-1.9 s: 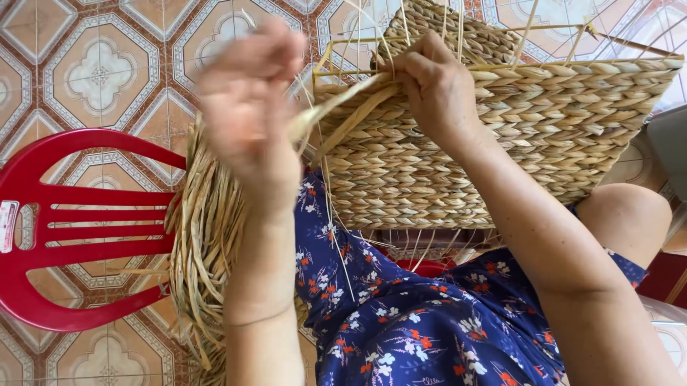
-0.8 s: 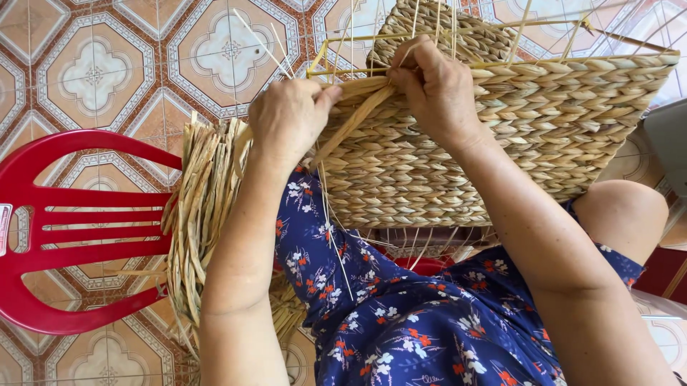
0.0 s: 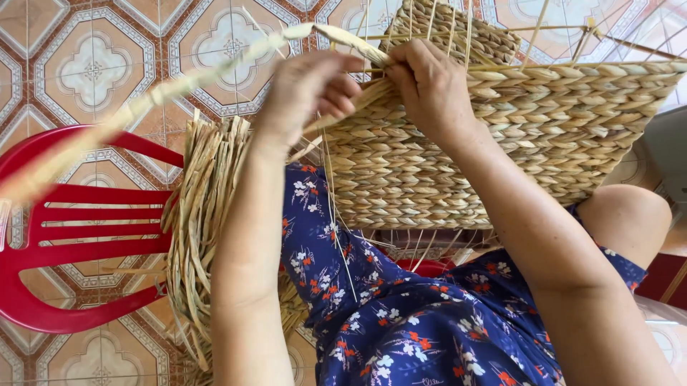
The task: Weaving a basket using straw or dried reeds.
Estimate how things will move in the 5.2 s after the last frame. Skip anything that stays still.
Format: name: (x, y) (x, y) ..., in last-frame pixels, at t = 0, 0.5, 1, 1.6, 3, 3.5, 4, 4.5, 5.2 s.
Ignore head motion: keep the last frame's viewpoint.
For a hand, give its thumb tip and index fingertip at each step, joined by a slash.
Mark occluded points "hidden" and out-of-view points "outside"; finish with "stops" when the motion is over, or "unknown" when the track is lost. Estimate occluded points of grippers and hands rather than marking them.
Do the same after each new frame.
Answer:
long dried reed strand: (193, 80) (306, 33) (339, 87) (264, 107) (297, 45) (158, 200) (346, 91) (340, 24) (256, 64)
short dried reed strand: (343, 109) (349, 116) (345, 122) (366, 105) (243, 114) (343, 101) (249, 99) (250, 116) (238, 136)
left hand: (314, 43)/(347, 61) (330, 31)/(371, 39) (307, 87)/(300, 84) (373, 116)/(353, 95) (378, 42)/(367, 50) (342, 80)/(290, 22) (327, 106)/(340, 75) (349, 63)/(354, 60) (330, 74)/(308, 39)
right hand: (391, 63)/(397, 61) (395, 61)/(396, 54) (390, 64)/(396, 55) (390, 58)/(398, 54) (390, 64)/(397, 57) (374, 67)/(368, 63) (400, 37)/(398, 47) (371, 60)/(376, 55) (365, 65)/(354, 59)

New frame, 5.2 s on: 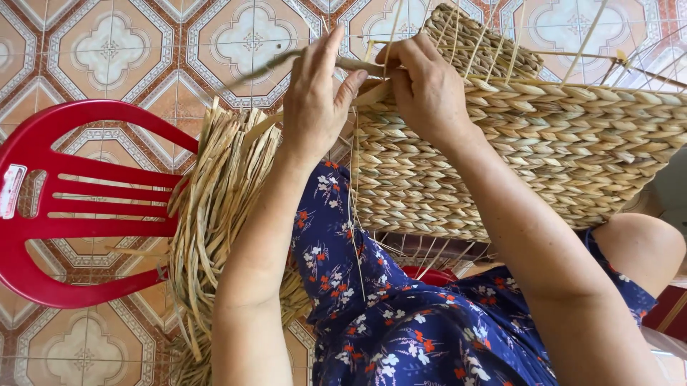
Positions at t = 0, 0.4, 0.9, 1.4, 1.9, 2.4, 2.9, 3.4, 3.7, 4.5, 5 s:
large woven basket on wire frame: (507, 157) (504, 158) (508, 157) (495, 159) (495, 157) (494, 160) (497, 158) (493, 152) (507, 158) stops
long dried reed strand: (290, 57) (273, 115) (311, 35) (295, 32) (311, 61) (337, 102) (320, 154) (344, 160) (346, 170) (464, 122) (348, 69)
short dried reed strand: (263, 127) (368, 103) (346, 70) (367, 93) (366, 109) (367, 114) (363, 111) (359, 107) (368, 106) stops
left hand: (364, 73)/(346, 36) (366, 101)/(357, 67) (339, 80)/(324, 83) (362, 95)/(363, 95) (365, 78)/(376, 78) (376, 79)/(385, 78) (365, 75)/(374, 83) (357, 74)/(363, 78) (361, 77)/(362, 66) (336, 85)/(340, 74) (272, 67)/(290, 68)
right hand: (397, 69)/(388, 61) (394, 67)/(406, 57) (373, 65)/(381, 60) (381, 63)/(390, 59) (392, 91)/(380, 74) (410, 78)/(399, 70) (374, 101)/(370, 88) (464, 143)/(460, 135) (476, 148)/(471, 142) stops

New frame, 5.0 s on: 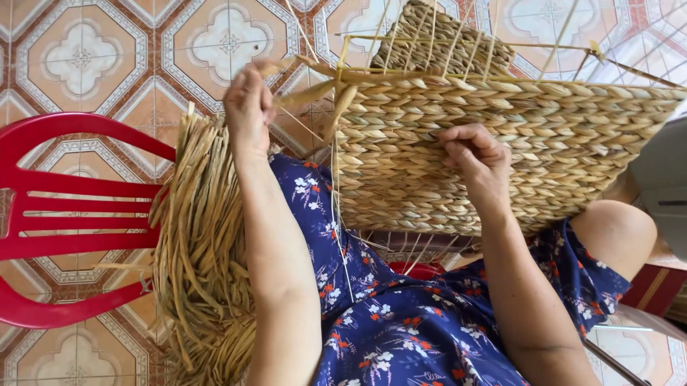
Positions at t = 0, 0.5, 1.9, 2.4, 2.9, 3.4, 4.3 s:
large woven basket on wire frame: (483, 150) (482, 151) (475, 149) (467, 148) (468, 149) (473, 148) (465, 150)
long dried reed strand: (322, 69) hidden (260, 81) (277, 18) (406, 164) (432, 135) (285, 36)
left hand: (244, 69)/(263, 69) (336, 77)/(330, 71) (310, 80)/(330, 102) (303, 58)/(301, 51) (358, 82)/(349, 60) (335, 72)/(339, 62) (335, 63)/(345, 64)
right hand: (450, 143)/(447, 137) (451, 142)/(447, 136) (394, 116)/(382, 113) (313, 44)/(304, 31) (394, 117)/(375, 140) (532, 208)/(521, 199) (367, 61)/(386, 51)

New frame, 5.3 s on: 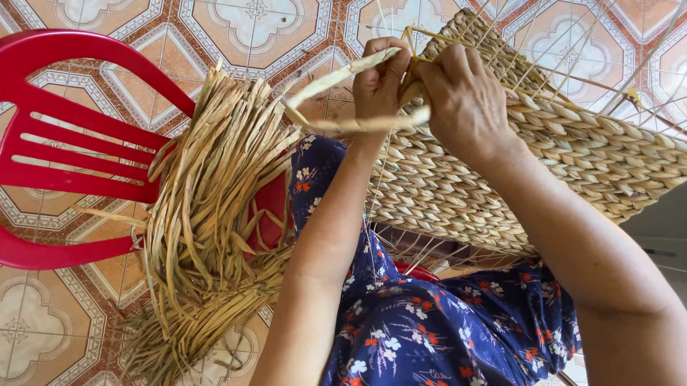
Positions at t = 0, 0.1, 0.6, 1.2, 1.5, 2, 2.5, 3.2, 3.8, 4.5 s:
large woven basket on wire frame: (515, 163) (516, 164) (518, 163) (521, 162) (522, 167) (519, 167) (518, 166) (527, 171) (521, 170) (520, 165)
long dried reed strand: (292, 107) (278, 79) (293, 83) (291, 121) (299, 142) (372, 88) (393, 85) (459, 72) (463, 75) (466, 67)
short dried reed strand: (410, 93) (410, 93) (410, 93) (410, 93) (410, 93) (410, 93) (410, 93) (410, 93) (419, 67) hidden
left hand: (404, 52)/(407, 51) (408, 53)/(408, 50) (410, 54)/(410, 53) (421, 65)/(416, 59) (423, 77)/(411, 65) (374, 69)/(398, 71) (378, 70)/(396, 73) (404, 95)/(405, 70) (407, 76)/(399, 66) (407, 68)/(409, 77)
right hand: (423, 84)/(422, 69) (421, 73)/(428, 60) (422, 70)/(430, 59) (450, 14)/(441, 10) (437, 68)/(430, 66) (465, 66)/(480, 65) (453, 72)/(447, 69) (443, 43)/(432, 42) (429, 63)/(416, 59) (438, 49)/(423, 43)

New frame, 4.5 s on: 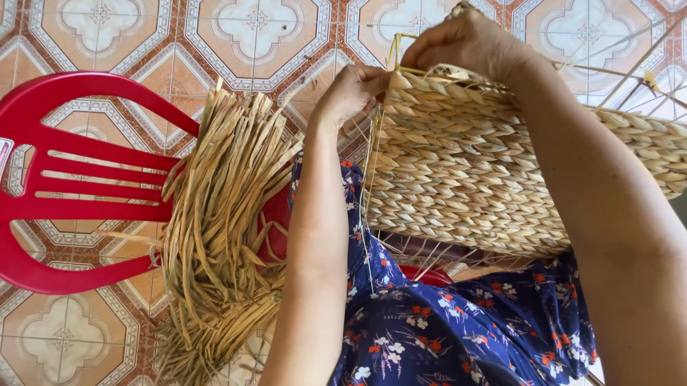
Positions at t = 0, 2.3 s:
long dried reed strand: (451, 73) (415, 42)
left hand: (394, 78)/(397, 86) (417, 88)/(417, 80)
right hand: (420, 59)/(405, 53) (434, 26)/(428, 26)

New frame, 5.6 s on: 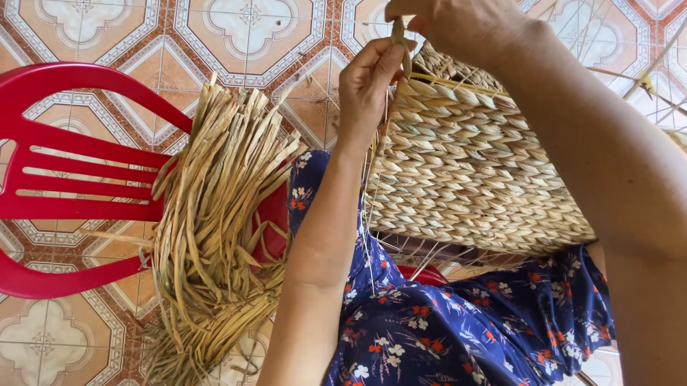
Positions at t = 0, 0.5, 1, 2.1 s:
long dried reed strand: (399, 38) (422, 40) (425, 40) (417, 41)
left hand: (397, 54)/(409, 51) (419, 85)/(414, 81) (419, 82)/(412, 76) (425, 87)/(414, 64)

